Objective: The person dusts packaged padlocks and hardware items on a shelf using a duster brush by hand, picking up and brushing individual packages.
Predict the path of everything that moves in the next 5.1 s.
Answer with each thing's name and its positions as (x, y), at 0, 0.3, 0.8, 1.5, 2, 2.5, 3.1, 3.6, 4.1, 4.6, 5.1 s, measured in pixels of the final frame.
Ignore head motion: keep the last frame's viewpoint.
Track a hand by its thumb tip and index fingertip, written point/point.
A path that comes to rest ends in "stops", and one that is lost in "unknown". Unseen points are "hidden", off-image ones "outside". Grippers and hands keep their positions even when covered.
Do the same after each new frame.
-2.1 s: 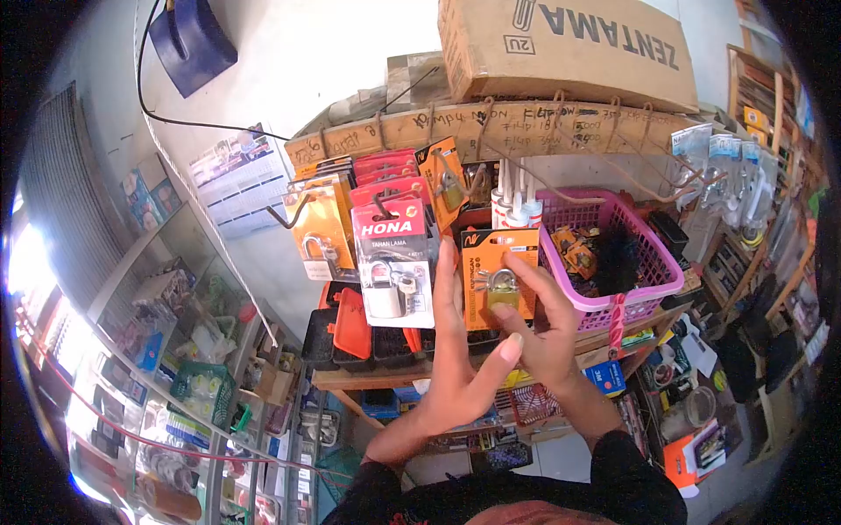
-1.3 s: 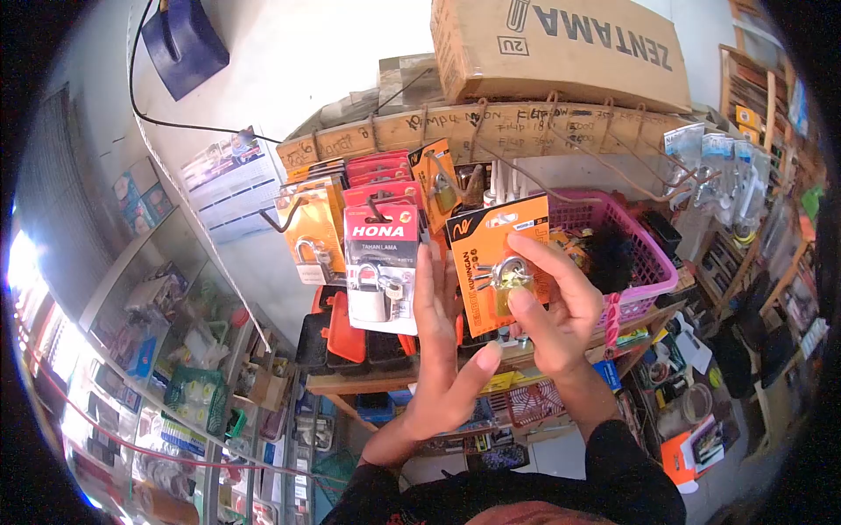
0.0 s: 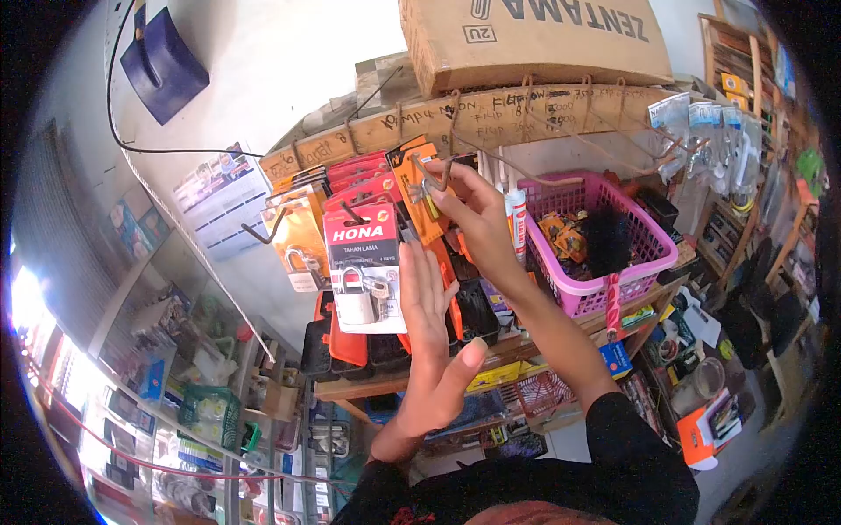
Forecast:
black feather duster with pink handle: (608, 245) (608, 245) (608, 245) (642, 207) (638, 213) stops
left hand: (482, 342)/(401, 250) (483, 344)/(400, 250) (510, 340)/(417, 246) (604, 342)/(612, 296) (660, 441)/(673, 418) (725, 419)/(733, 408) (719, 461)/(730, 442) (627, 475)/(642, 452) (582, 492)/(598, 488) (473, 522)/(472, 518) (544, 402)/(543, 386)
right hand: (437, 192)/(431, 171) (435, 199)/(438, 168) (569, 294)/(571, 255) (669, 243)/(658, 238) (665, 253)/(653, 248) (622, 250)/(617, 243) (608, 256)/(610, 251) (603, 249)/(600, 239) (603, 249)/(605, 245) (608, 229)/(610, 232) (612, 316)/(595, 291)

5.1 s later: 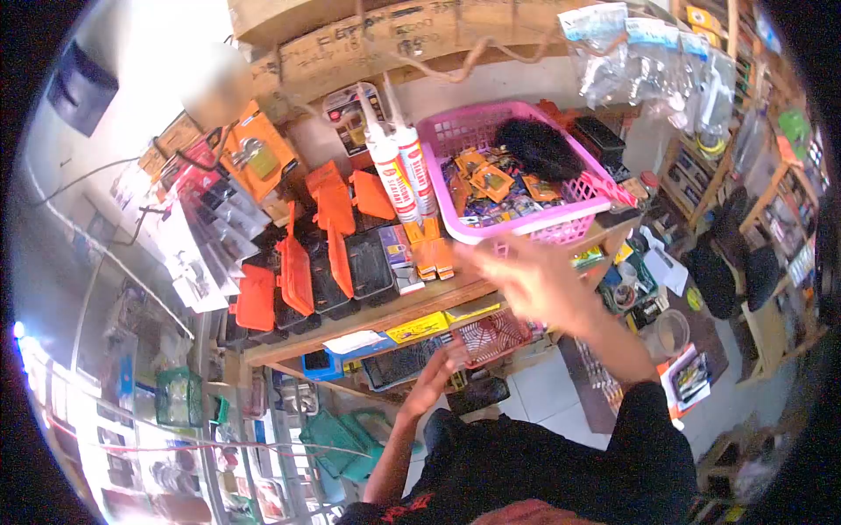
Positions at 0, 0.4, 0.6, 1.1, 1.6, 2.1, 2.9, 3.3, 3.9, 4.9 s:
yellow-orange carded small padlock: hidden (461, 350) (463, 373) (462, 380) (467, 379) (427, 379) (393, 375) (398, 363) (376, 322) (407, 297)
black feather duster with pink handle: (543, 151) (543, 151) (543, 151) (529, 144) (525, 153) (527, 266) (517, 314) (408, 414) (412, 384) (456, 360)
left hand: (451, 364)/(456, 344) (437, 330)/(469, 318) (445, 350)/(479, 348) (451, 360)/(468, 357) (452, 358)/(478, 358) (414, 361)/(437, 360) (374, 354)/(412, 358) (390, 365)/(418, 360) (347, 305)/(405, 321) (375, 277)/(429, 288)
right hand: (500, 276)/(463, 247) (494, 375)/(469, 341) (557, 269)/(549, 231) (599, 188)/(603, 180) (555, 285)/(557, 268) (471, 376)/(469, 372) (478, 406)/(473, 405) (437, 469)/(442, 457) (438, 431)/(442, 429) (459, 423)/(458, 430)

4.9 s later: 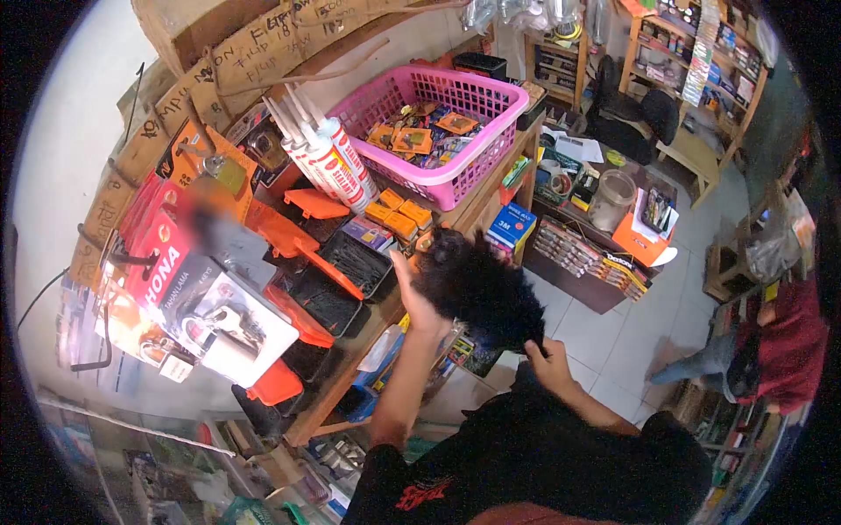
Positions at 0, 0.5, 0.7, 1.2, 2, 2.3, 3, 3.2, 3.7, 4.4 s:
yellow-orange carded small padlock: (428, 249) (471, 201) (473, 186) (502, 141) hidden hidden (446, 128) (445, 128) (436, 130) (439, 136)
black feather duster with pink handle: (486, 294) (509, 261) (517, 238) (510, 228) (497, 214) (490, 212) (476, 231) (476, 229) (494, 243) (517, 231)
left hand: (387, 251)/(443, 229) (437, 195)/(484, 176) (445, 170)/(485, 158) (461, 132)/(513, 132) (418, 127)/(499, 113) (404, 125)/(501, 116) (386, 122)/(487, 115) (380, 120)/(485, 114) (367, 113)/(472, 105) (376, 113)/(469, 106)
right hand: (526, 345)/(527, 353) (547, 314)/(548, 334) (559, 296)/(555, 314) (568, 282)/(569, 302) (559, 271)/(562, 292) (552, 273)/(554, 296) (511, 292)/(515, 317) (514, 292)/(521, 320) (534, 296)/(541, 321) (549, 299)/(554, 326)

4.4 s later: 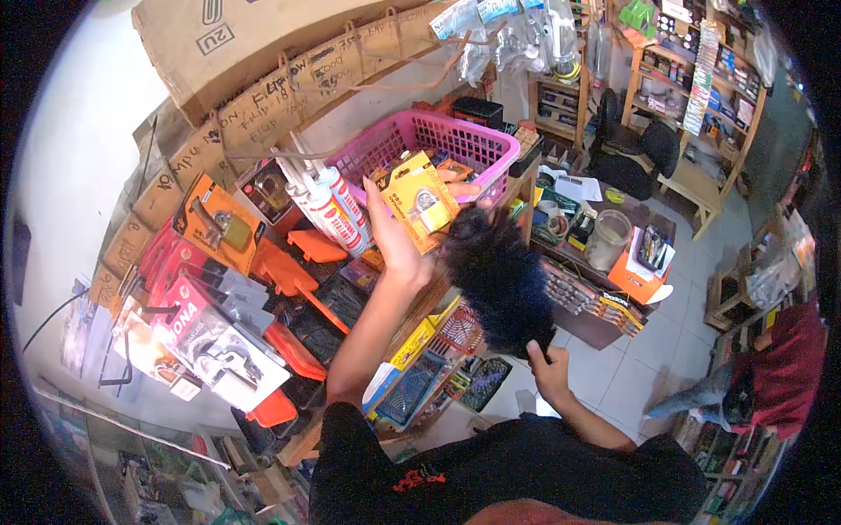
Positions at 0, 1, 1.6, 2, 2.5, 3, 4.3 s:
yellow-orange carded small padlock: (420, 201) (419, 204) (427, 209) (430, 210) (442, 209) (442, 210) hidden
black feather duster with pink handle: (501, 281) (535, 270) (497, 282) (504, 282) (501, 274) (503, 260) (492, 266)
left hand: (365, 178)/(449, 171) (366, 179)/(444, 174) (378, 175)/(458, 173) (388, 172)/(463, 176) (398, 175)/(463, 175) (403, 174)/(464, 170) (413, 179)/(489, 181)
right hand: (528, 345)/(534, 370) (545, 338)/(544, 365) (526, 346)/(528, 369) (534, 343)/(539, 368) (536, 336)/(537, 361) (538, 329)/(542, 354) (530, 342)/(528, 370)

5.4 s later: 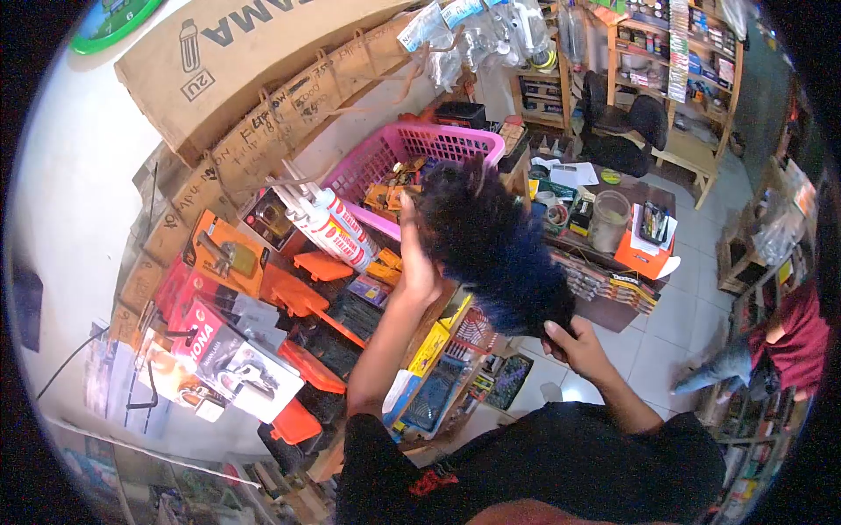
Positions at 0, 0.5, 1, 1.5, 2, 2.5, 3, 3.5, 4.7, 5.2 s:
yellow-orange carded small padlock: hidden hidden (434, 195) (425, 208) (395, 212) (392, 202) (424, 211) (419, 215) (429, 211) (414, 220)
black feather duster with pink handle: (494, 251) (484, 269) (480, 283) (490, 287) (472, 280) (469, 250) (481, 268) (474, 312) (470, 294) (481, 268)
left hand: (400, 194)/(464, 175) (384, 194)/(467, 185) (390, 192)/(471, 194) (454, 212)/(455, 200) (432, 206)/(432, 193) (384, 214)/(416, 188) (381, 199)/(429, 180) (369, 200)/(443, 188) (357, 228)/(463, 197) (365, 225)/(424, 186)
right hand: (545, 328)/(542, 345) (521, 362)/(513, 352) (507, 367)/(507, 354) (507, 374)/(503, 372) (510, 369)/(510, 363) (527, 344)/(526, 344) (522, 349)/(533, 360) (522, 368)/(524, 365) (518, 366)/(519, 362) (526, 353)/(532, 358)

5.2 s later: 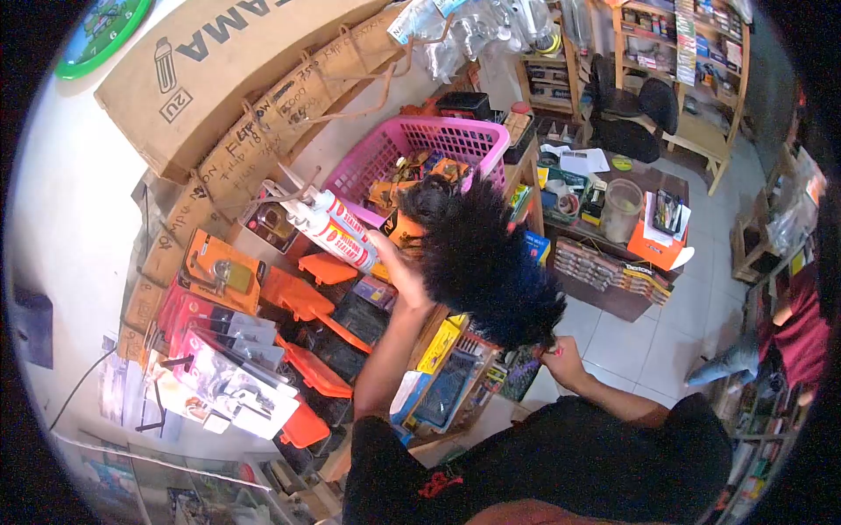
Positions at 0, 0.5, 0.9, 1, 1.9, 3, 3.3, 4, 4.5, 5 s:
yellow-orange carded small padlock: (410, 228) (422, 233) (424, 230) (421, 226) (425, 209) (407, 214) (413, 213) (423, 220) (430, 226) (434, 225)
black feather duster with pink handle: (488, 266) (502, 281) (505, 285) (503, 294) (548, 240) (475, 295) (478, 289) (468, 259) (483, 298) (471, 301)
left hand: (358, 236)/(420, 190) (365, 229)/(445, 193) (359, 218)/(446, 192) (354, 213)/(456, 193) (406, 200)/(426, 193) (357, 201)/(428, 187) (373, 201)/(434, 192) (375, 206)/(436, 181) (377, 204)/(453, 199) (378, 202)/(457, 200)
right hand: (535, 354)/(541, 359) (536, 360)/(546, 370) (535, 360)/(545, 367) (537, 364)/(546, 372) (538, 354)/(548, 355) (528, 376)/(543, 386) (527, 377)/(541, 385) (503, 357)/(508, 359) (502, 367)/(505, 367) (494, 385)/(505, 390)

